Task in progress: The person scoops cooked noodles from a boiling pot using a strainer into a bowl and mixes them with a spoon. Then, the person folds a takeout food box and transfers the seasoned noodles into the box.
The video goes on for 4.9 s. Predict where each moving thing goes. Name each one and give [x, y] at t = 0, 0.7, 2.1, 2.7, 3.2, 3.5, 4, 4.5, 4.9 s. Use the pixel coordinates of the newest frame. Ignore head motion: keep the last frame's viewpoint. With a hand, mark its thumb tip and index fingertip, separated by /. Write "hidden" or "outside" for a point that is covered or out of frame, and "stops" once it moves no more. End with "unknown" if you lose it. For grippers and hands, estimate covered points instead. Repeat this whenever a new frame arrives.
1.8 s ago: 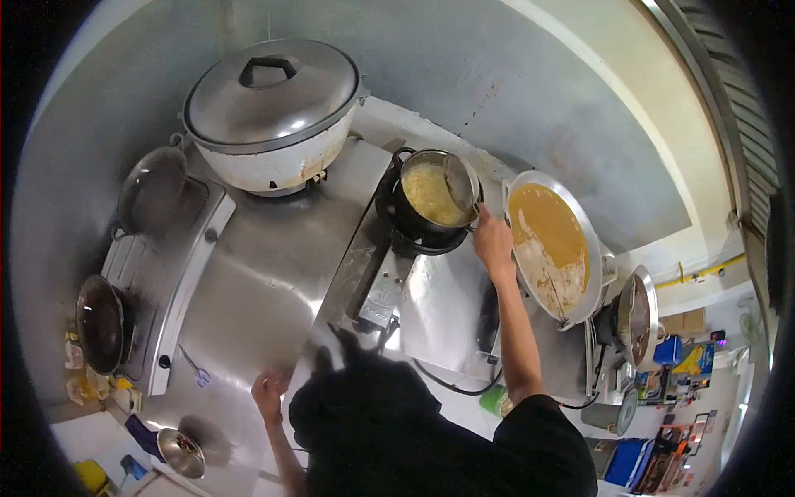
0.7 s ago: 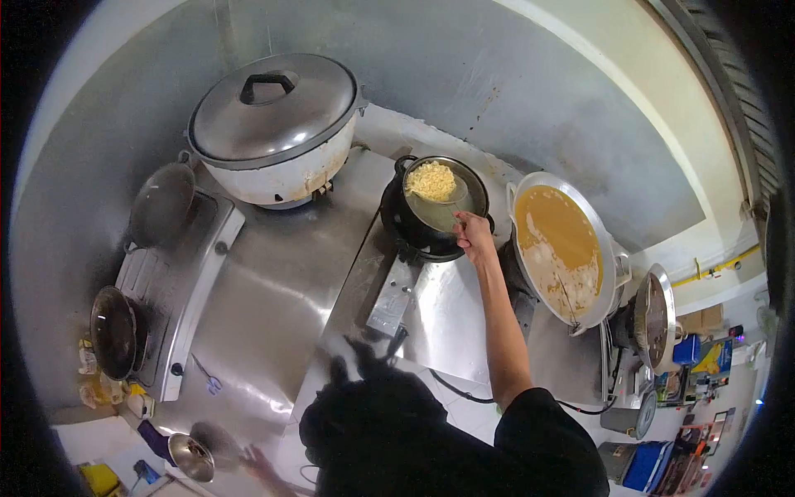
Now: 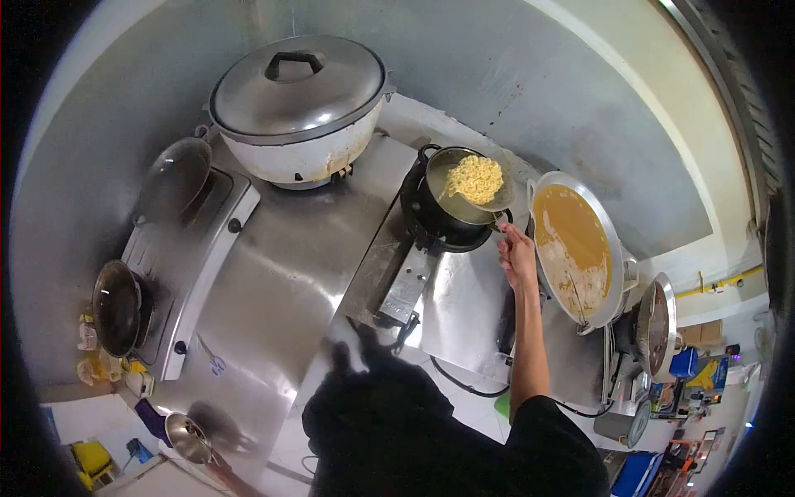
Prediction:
metal mesh strainer: [477, 190] [519, 165] [521, 145] [519, 146] [487, 141] [492, 163] [457, 185] [489, 183] [459, 193]
steel mixing bowl: [188, 439] [219, 366] [405, 195] [452, 172] [432, 188] [396, 206] [318, 287] [297, 324] [293, 331]
metal spoon: hidden hidden [382, 216] [432, 191] [398, 222] [378, 241] [307, 320] [292, 352] [290, 357]
clump of cooked yellow noodles: [475, 179] [510, 156] [514, 134] [501, 145] [431, 197] [397, 210] [319, 287] [298, 322] [293, 327]
left hand: [195, 444]/[192, 449] [215, 403]/[210, 398] [358, 192]/[360, 205] [416, 160]/[414, 168] [391, 182]/[391, 198] [350, 219]/[353, 232] [281, 313]/[284, 319] [266, 348]/[273, 358] [263, 354]/[270, 363]
right hand: [509, 227]/[500, 226] [550, 211]/[538, 208] [556, 192]/[545, 190] [571, 200]/[560, 196] [534, 217]/[528, 199] [520, 211]/[517, 198] [471, 201]/[470, 201] [509, 213]/[507, 208] [471, 213]/[469, 217]

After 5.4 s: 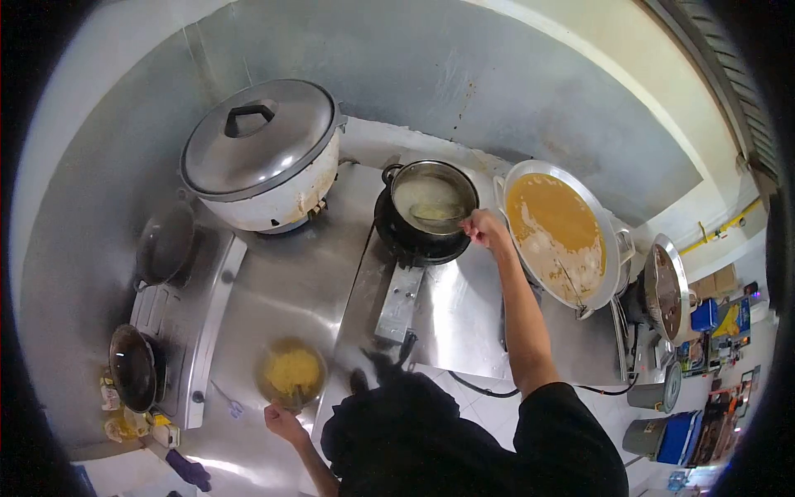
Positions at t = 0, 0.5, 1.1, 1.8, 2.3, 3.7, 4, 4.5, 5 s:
metal mesh strainer: [437, 215] [427, 195] [427, 202] [442, 198] [432, 192] [386, 212] [430, 172] [426, 209] [426, 209]
steel mixing bowl: [291, 373] [293, 377] [289, 375] [328, 300] [328, 288] [346, 249] [334, 260] [290, 376] [299, 399]
metal spoon: [298, 398] [300, 401] [295, 399] [322, 330] hidden [337, 283] [329, 297] [293, 407] [298, 425]
clump of cooked yellow noodles: [292, 370] [294, 373] [290, 371] [330, 298] [336, 294] [348, 254] [338, 265] [292, 375] [303, 396]
left hand: [273, 400]/[281, 407] [274, 404]/[284, 414] [270, 403]/[279, 412] [296, 324]/[300, 328] [301, 316]/[300, 316] [309, 261]/[316, 271] [300, 283]/[307, 291] [267, 404]/[271, 408] [272, 419]/[277, 426]
right hand: [466, 218]/[462, 222] [452, 215]/[446, 219] [449, 221]/[450, 222] [467, 237]/[456, 236] [439, 230]/[432, 223] [419, 282]/[416, 263] [444, 230]/[445, 218] [384, 344]/[378, 350] [386, 344]/[386, 350]

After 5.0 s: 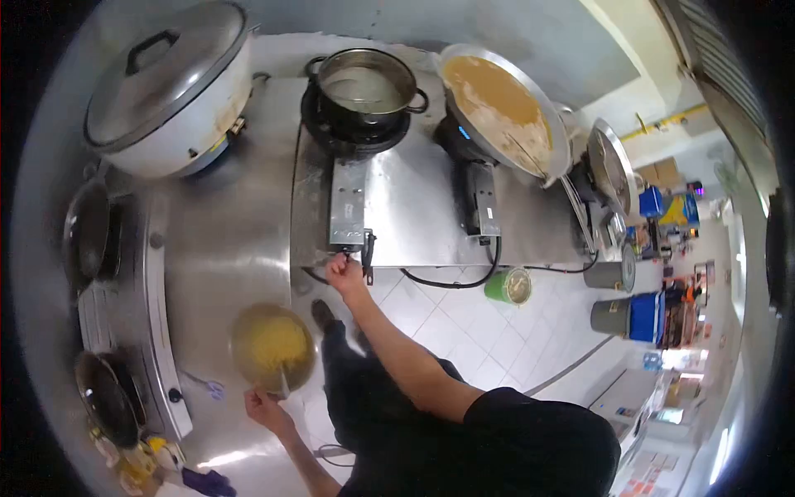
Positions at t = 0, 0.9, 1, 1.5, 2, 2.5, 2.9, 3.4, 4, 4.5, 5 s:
steel mixing bowl: [273, 347] [410, 391] [430, 381] [534, 282] [557, 247] [566, 266] [595, 305] [619, 335] [631, 355] [642, 369] [653, 365]
metal spoon: [283, 379] [411, 420] [429, 409] [525, 298] [552, 260] [586, 294] [606, 316] [630, 347] [638, 362] [644, 377] [652, 371]
clump of cooked yellow noodles: [276, 342] [415, 385] [435, 374] [536, 282] [556, 246] [566, 263] [595, 303] [619, 335] [631, 353] [642, 368] [653, 364]
left hand: [255, 383]/[263, 390] [394, 422]/[395, 427] [412, 410]/[414, 416] [519, 285]/[517, 290] [546, 249]/[546, 255] [559, 264]/[559, 267] [590, 298]/[589, 303] [617, 325]/[616, 327] [631, 344]/[630, 344] [644, 361]/[642, 361] [654, 359]/[653, 359]
right hand: [344, 254]/[346, 260] [489, 254]/[479, 260] [496, 287]/[483, 296] [558, 326]/[548, 329] [567, 277]/[571, 268] [577, 276]/[578, 274] [605, 311]/[606, 312] [631, 348]/[630, 347] [640, 365]/[636, 365] [645, 379]/[642, 378] [653, 373]/[651, 372]

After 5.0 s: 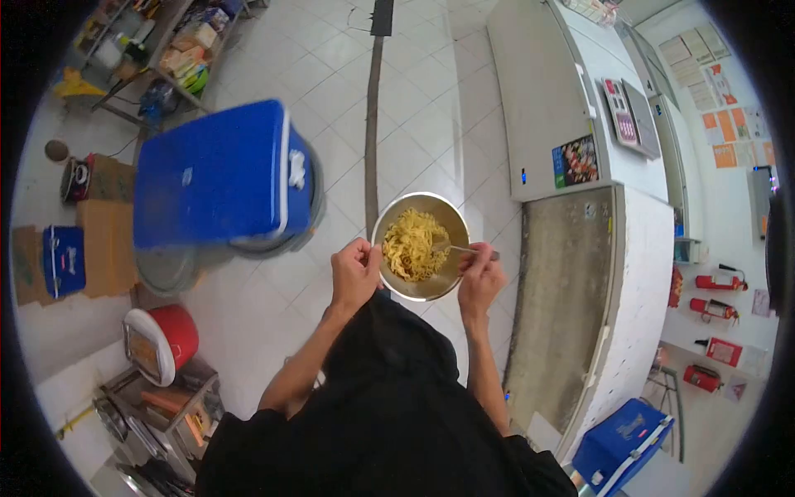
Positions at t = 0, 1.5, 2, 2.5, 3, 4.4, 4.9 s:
steel mixing bowl: [420, 246] outside outside outside outside outside outside
metal spoon: [460, 248] outside outside outside hidden hidden hidden
clump of cooked yellow noodles: [414, 245] outside outside outside outside outside outside
left hand: [380, 247]/[376, 263] outside outside outside outside outside outside
right hand: [476, 251]/[461, 256] outside outside outside outside outside outside

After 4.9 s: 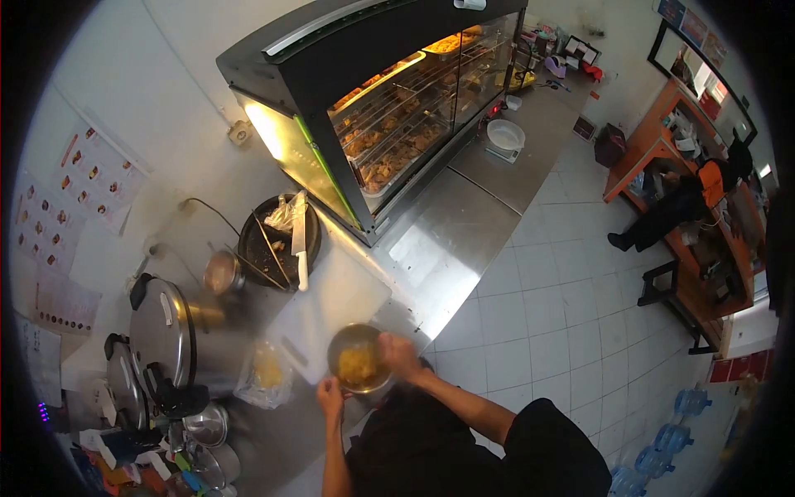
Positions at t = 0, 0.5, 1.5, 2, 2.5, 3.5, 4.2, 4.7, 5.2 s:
steel mixing bowl: [361, 358] [362, 363] [359, 372] [332, 408] [292, 451] [264, 463] [256, 464] [265, 461] [258, 469]
metal spoon: hidden hidden [366, 365] [346, 408] [318, 428] [272, 457] hidden hidden [271, 471]
clump of cooked yellow noodles: [356, 364] [357, 369] [354, 376] [337, 409] [296, 451] [269, 461] [260, 461] [268, 459] [263, 470]
left hand: [336, 378]/[338, 378] [340, 383]/[333, 378] [336, 394]/[330, 389] [315, 429]/[310, 424] [281, 468]/[276, 462] [258, 478]/[254, 473] [248, 476]/[245, 469] [251, 473]/[247, 466] [244, 478]/[243, 473]
right hand: [379, 347]/[378, 350] [375, 354]/[375, 351] [365, 352]/[368, 361] [342, 401]/[347, 407] [294, 453]/[300, 452] [264, 456]/[270, 458] [268, 478]/[273, 476] [272, 473]/[277, 471] [262, 467]/[269, 468]

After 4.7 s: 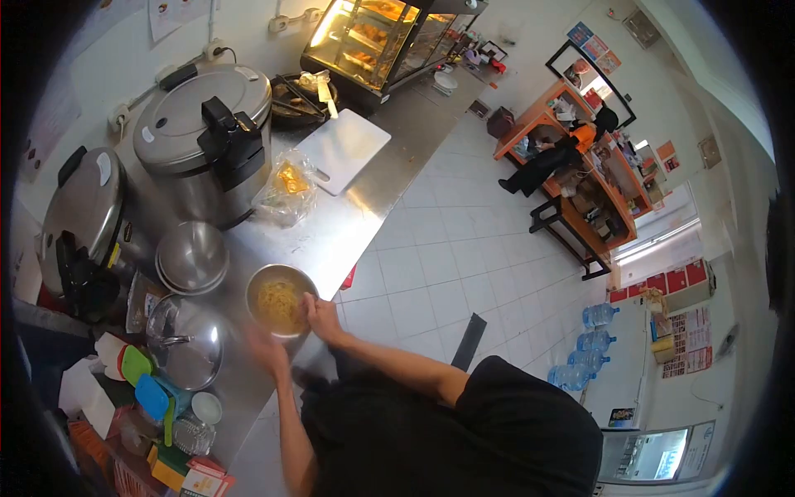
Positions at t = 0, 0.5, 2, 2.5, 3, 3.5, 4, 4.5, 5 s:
steel mixing bowl: [281, 301] [275, 308] [256, 309] stops
metal spoon: hidden [294, 306] [284, 279] stops
clump of cooked yellow noodles: [280, 304] [276, 318] [261, 311] stops
left hand: [260, 328]/[250, 323] [253, 336]/[248, 332] [262, 401]/[253, 396] outside [165, 475]/[151, 478] outside outside unknown
right hand: [310, 289]/[306, 298] [294, 284]/[295, 296] [289, 263]/[286, 235] [159, 414]/[152, 404] outside outside [117, 478]/[114, 474] unknown

